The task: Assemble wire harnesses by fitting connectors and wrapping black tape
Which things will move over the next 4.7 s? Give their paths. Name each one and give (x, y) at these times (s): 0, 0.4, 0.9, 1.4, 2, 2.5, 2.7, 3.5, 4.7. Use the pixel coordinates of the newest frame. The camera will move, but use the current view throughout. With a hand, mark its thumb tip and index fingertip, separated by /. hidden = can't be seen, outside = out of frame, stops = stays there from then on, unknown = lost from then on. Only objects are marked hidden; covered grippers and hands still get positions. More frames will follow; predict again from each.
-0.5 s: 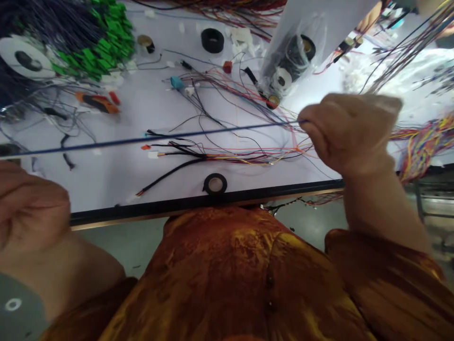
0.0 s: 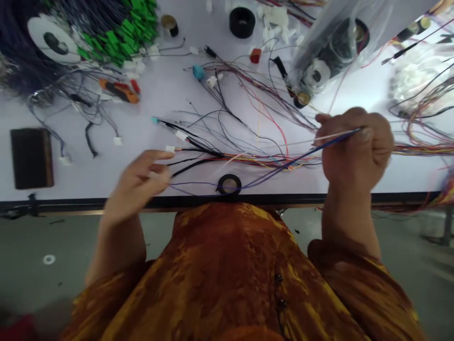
blue wires with white connector: (245, 187) (224, 171) (234, 165) (240, 169) (241, 175) (241, 175) (241, 175) (241, 175) (222, 177)
multicolored wire harness with black taped branches: (238, 157) (238, 157) (239, 159) (242, 159) (250, 161) (249, 161) (246, 160) (235, 159) (218, 159)
left hand: (174, 168)/(173, 151) (176, 160)/(176, 154) (206, 155)/(210, 149) (217, 154)/(220, 153) (245, 151)/(247, 150) (235, 144)/(239, 143) (232, 144)/(234, 144) (208, 153)/(213, 149) (165, 148)/(165, 149)
right hand: (365, 136)/(331, 138) (265, 157)/(255, 157) (263, 157)/(266, 154) (270, 153)/(273, 155) (282, 154)/(279, 153) (282, 156)/(282, 151) (259, 154)/(255, 152) (229, 67)/(227, 82) (177, 155)/(180, 157)

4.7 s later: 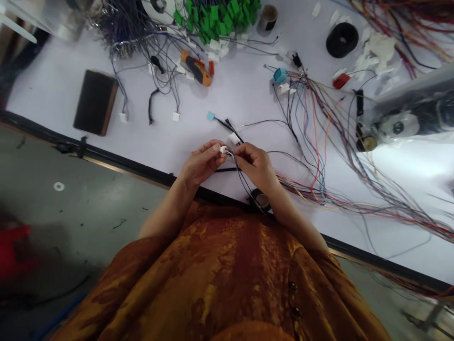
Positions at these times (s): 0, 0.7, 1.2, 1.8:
blue wires with white connector: (243, 180) (241, 180) (237, 183) (227, 185)
left hand: (221, 144)/(221, 145) (221, 159)/(218, 153) (224, 162)/(219, 159) (226, 164)/(224, 159)
right hand: (234, 157)/(236, 160) (227, 160)/(232, 168) (228, 162)/(230, 169) (228, 163)/(229, 171)

